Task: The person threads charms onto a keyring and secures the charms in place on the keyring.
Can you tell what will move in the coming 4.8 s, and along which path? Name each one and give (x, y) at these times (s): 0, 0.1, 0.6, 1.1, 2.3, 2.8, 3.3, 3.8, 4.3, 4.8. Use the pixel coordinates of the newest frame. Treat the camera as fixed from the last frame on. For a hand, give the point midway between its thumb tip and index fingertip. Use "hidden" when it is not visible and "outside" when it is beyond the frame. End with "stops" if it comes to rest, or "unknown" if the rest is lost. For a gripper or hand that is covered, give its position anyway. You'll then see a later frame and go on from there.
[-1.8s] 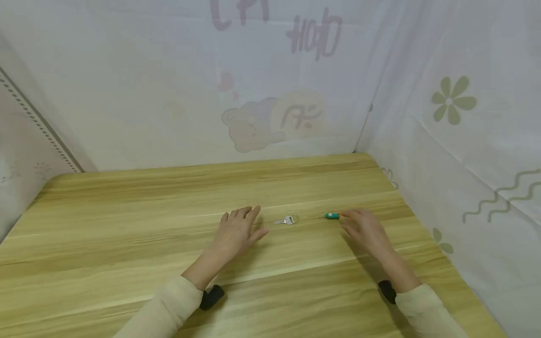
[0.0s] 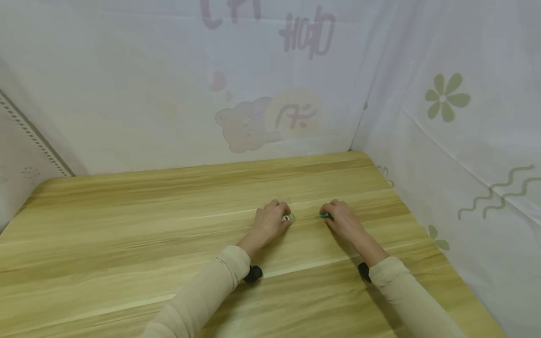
silver key on a keyring: (287, 218) (288, 218) (288, 219) (289, 218) (302, 218) stops
small teal charm: (325, 215) (325, 215) (326, 218) (326, 218) (316, 221) (314, 227) (314, 228) (313, 229) (312, 230) (316, 222)
left hand: (284, 220) (284, 220) (284, 222) (285, 220) (293, 219) stops
right hand: (317, 219) (317, 220) (316, 221) (316, 221) (304, 218) (301, 220) stops

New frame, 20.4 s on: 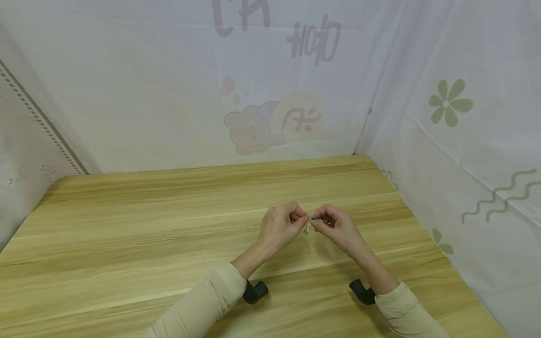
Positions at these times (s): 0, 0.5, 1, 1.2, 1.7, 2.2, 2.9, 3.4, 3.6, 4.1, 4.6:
left hand: (300, 220) (300, 219) (298, 219) (298, 220) (299, 222) (297, 222) (294, 228) (293, 227) stops

